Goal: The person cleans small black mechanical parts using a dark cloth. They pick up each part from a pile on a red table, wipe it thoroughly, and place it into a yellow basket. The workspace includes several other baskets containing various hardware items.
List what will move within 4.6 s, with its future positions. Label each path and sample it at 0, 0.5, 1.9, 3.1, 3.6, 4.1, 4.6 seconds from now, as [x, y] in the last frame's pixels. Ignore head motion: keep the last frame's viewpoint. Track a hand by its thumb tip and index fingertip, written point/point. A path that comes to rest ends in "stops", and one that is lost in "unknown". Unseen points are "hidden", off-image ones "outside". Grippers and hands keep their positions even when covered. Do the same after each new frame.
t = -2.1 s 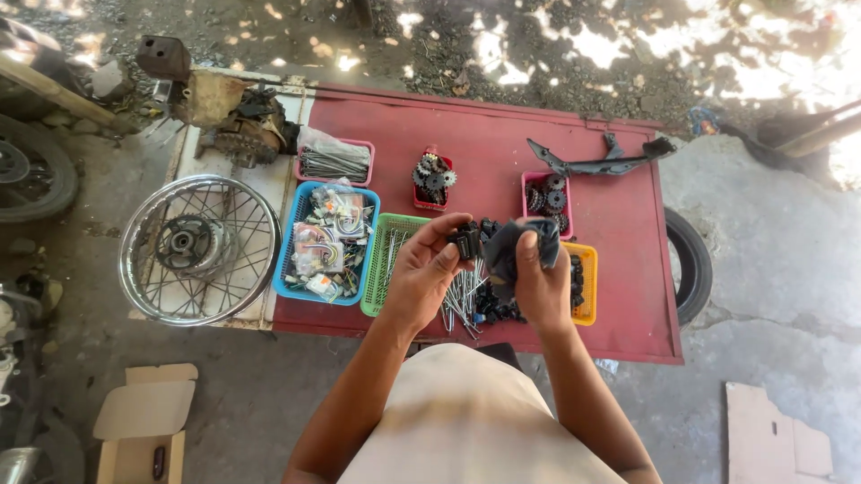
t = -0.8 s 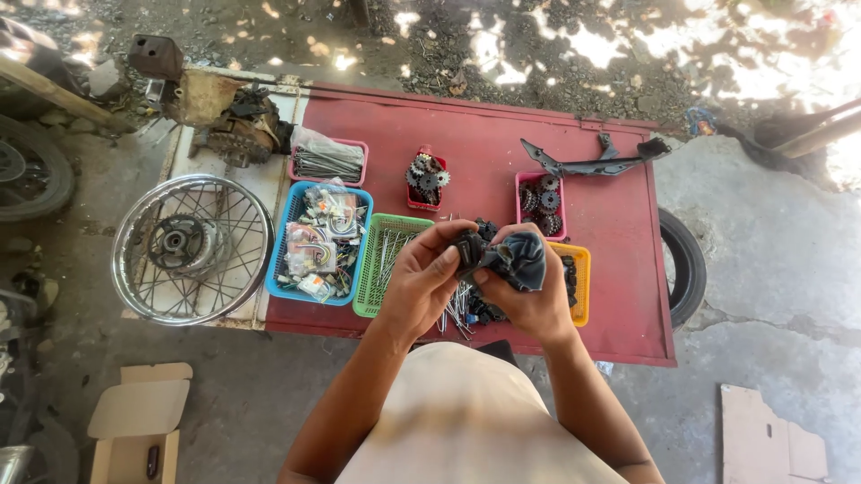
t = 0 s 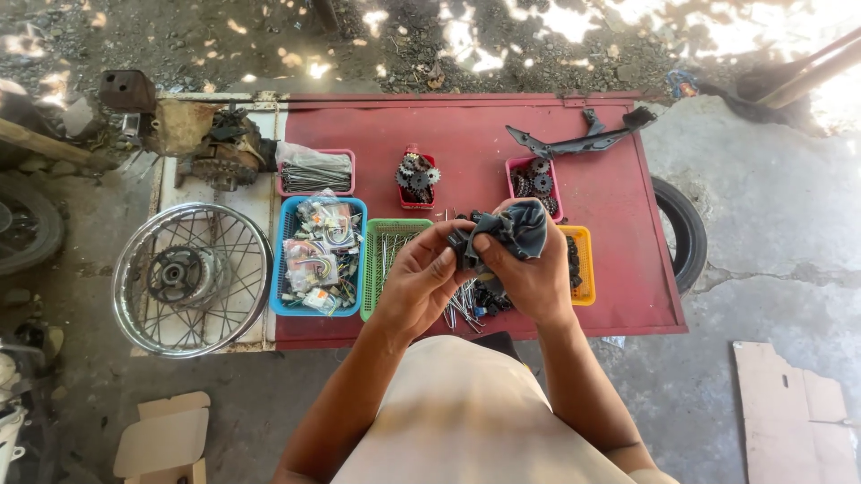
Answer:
dark grey cloth: [511, 234] [499, 237] [508, 245] [524, 243] [521, 251] [500, 257] [490, 265]
small black relay part: [460, 245] [448, 234] [464, 242] [450, 229] stops
left hand: [451, 252]/[470, 223] [433, 239]/[444, 222] [461, 246]/[473, 224] [435, 234]/[444, 223] [438, 237]/[437, 222] [432, 237]/[434, 221] [440, 244]/[434, 226]
right hand: [477, 238]/[495, 223] [468, 246]/[485, 228] [476, 269]/[482, 236] [488, 241]/[506, 224] [489, 243]/[485, 229] [483, 258]/[490, 247] [479, 265]/[476, 247]

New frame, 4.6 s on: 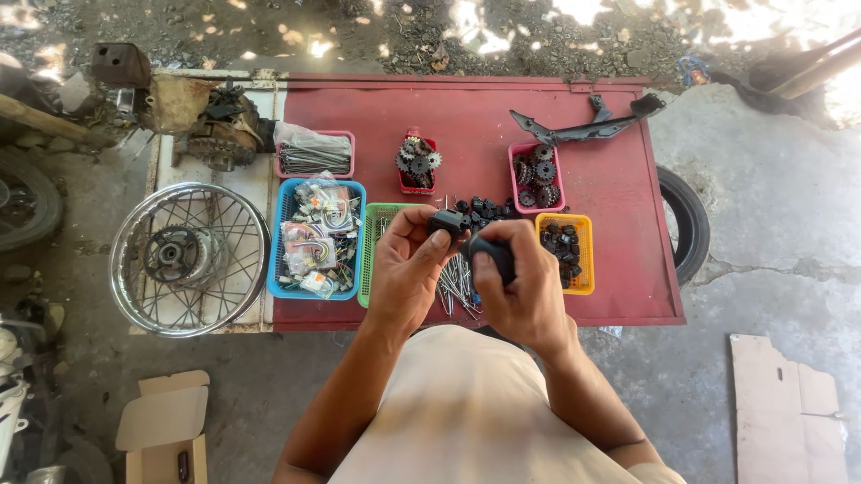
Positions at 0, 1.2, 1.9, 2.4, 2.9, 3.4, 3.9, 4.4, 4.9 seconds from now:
dark grey cloth: [492, 258] [515, 237] [511, 232] [515, 235] [512, 233] [511, 238] [523, 237] [509, 244] [514, 241]
small black relay part: [448, 225] [451, 225] [453, 230] [458, 234] [460, 235] [458, 244] [458, 230] [465, 241] [462, 236]
left hand: [441, 235]/[435, 216] [432, 229]/[440, 193] [461, 246]/[453, 210] [468, 248]/[460, 212] [474, 249]/[465, 212] [473, 253]/[469, 218] [454, 249]/[451, 205] [448, 243]/[465, 209] [446, 240]/[460, 206]
right hand: [480, 258]/[478, 240] [528, 222]/[511, 194] [490, 237]/[488, 218] [484, 243]/[489, 226] [490, 248]/[487, 230] [487, 257]/[485, 239] [497, 250]/[495, 233] [476, 260]/[490, 236] [537, 224]/[512, 207]

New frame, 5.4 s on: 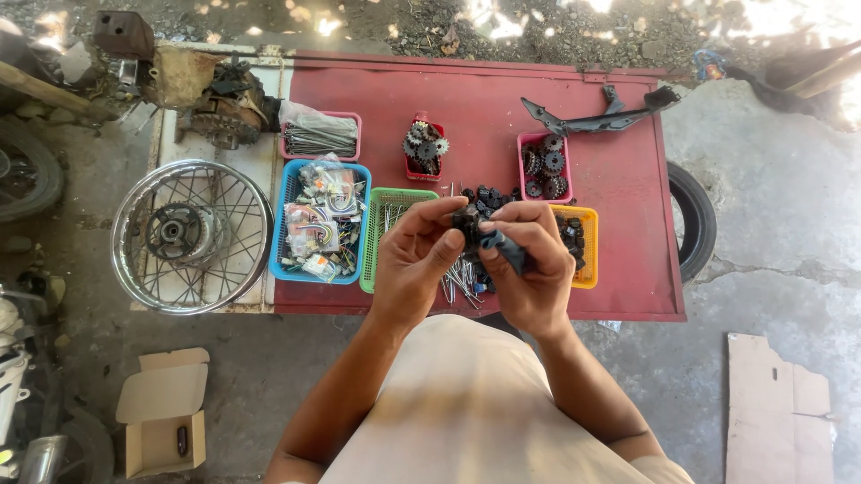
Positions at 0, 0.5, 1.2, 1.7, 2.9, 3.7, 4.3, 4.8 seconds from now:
dark grey cloth: [506, 250] [500, 245] [495, 251] [491, 253] [512, 220] [578, 244] [519, 253] [495, 252]
small black relay part: [465, 226] [461, 220] [454, 217] [451, 213] [475, 229] [554, 240] hidden hidden
left hand: [460, 236]/[462, 201] [454, 226]/[454, 207] [442, 226]/[438, 208] [439, 222]/[446, 192] [466, 241]/[477, 212] [557, 243]/[554, 236] [474, 251]/[471, 245] [471, 251]/[458, 244]
right hand: [479, 243]/[478, 227] [479, 242]/[477, 217] [470, 238]/[474, 226] [472, 245]/[472, 228] [495, 213]/[505, 204] [568, 233]/[568, 232] [511, 245]/[512, 249] [489, 241]/[488, 247]

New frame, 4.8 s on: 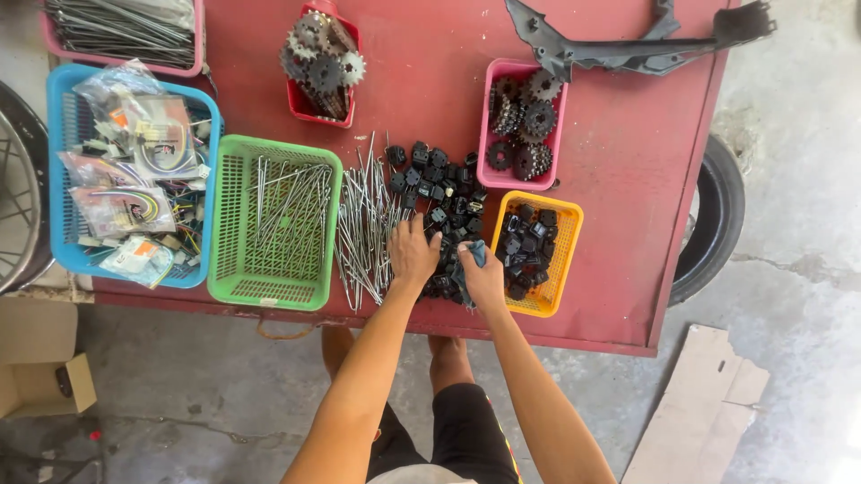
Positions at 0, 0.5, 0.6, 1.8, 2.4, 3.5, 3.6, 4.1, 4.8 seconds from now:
dark grey cloth: [471, 261] [474, 275] [474, 275] hidden outside outside outside outside outside
small black relay part: hidden [439, 215] [439, 215] outside outside outside outside outside outside
left hand: [438, 234]/[421, 217] [445, 221]/[433, 208] [445, 221]/[433, 209] outside outside outside outside outside outside
right hand: [463, 245]/[463, 245] [466, 260]/[465, 262] [468, 261]/[464, 265] unknown

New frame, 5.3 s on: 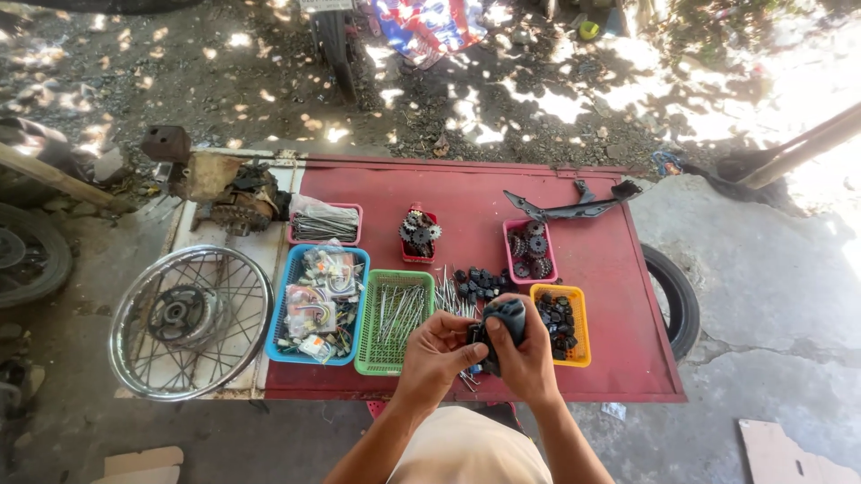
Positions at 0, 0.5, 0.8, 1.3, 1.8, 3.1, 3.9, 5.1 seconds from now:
dark grey cloth: [503, 323] [514, 309] [503, 305] [486, 307] [490, 303] [461, 306] [479, 297] [487, 285]
small black relay part: [476, 335] [484, 313] [475, 313] [462, 302] [441, 278] [444, 279] [447, 283] [437, 272]
left hand: [483, 353]/[473, 328] [497, 324]/[481, 306] [479, 320]/[472, 307] [461, 313]/[459, 297] [438, 283]/[435, 269] [452, 287]/[439, 280] [452, 293]/[445, 267] [429, 278]/[427, 252]
right hand: [490, 323]/[493, 307] [499, 308]/[494, 298] [493, 298]/[488, 292] [476, 307]/[472, 294] [482, 288]/[479, 292] [468, 306]/[457, 282] [473, 298]/[464, 273] [488, 293]/[477, 267]

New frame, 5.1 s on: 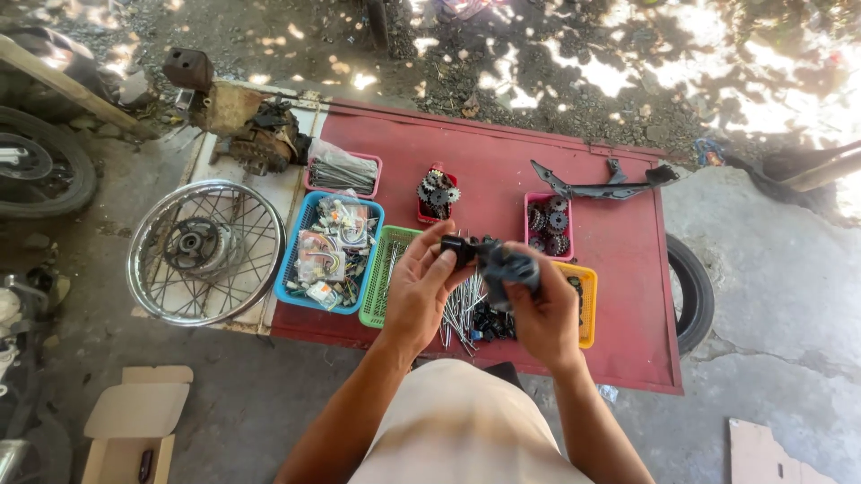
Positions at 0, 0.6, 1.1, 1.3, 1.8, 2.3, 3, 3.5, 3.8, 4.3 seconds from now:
dark grey cloth: [510, 272] [508, 256] [484, 263] [489, 261] [501, 284] [494, 279] [515, 279] [519, 284] [525, 290] [525, 291]
small black relay part: [457, 250] [463, 251] [470, 240] [474, 236] [469, 242] [465, 256] [468, 270] [472, 271] [477, 275] [483, 283]
left hand: [450, 255]/[450, 228] [463, 261]/[457, 240] [467, 250]/[458, 243] [475, 251]/[463, 248] [462, 250]/[456, 231] [469, 271]/[468, 246] [472, 280]/[473, 254] [477, 280]/[480, 253] [482, 284]/[486, 259] [483, 290]/[496, 272]
right hand: [509, 280]/[502, 252] [510, 263]/[506, 237] [482, 277]/[490, 243] [483, 277]/[494, 241] [502, 290]/[500, 259] [504, 274]/[486, 276] [505, 279]/[498, 261] [504, 272]/[498, 263] [505, 278]/[499, 273] [510, 279]/[503, 275]

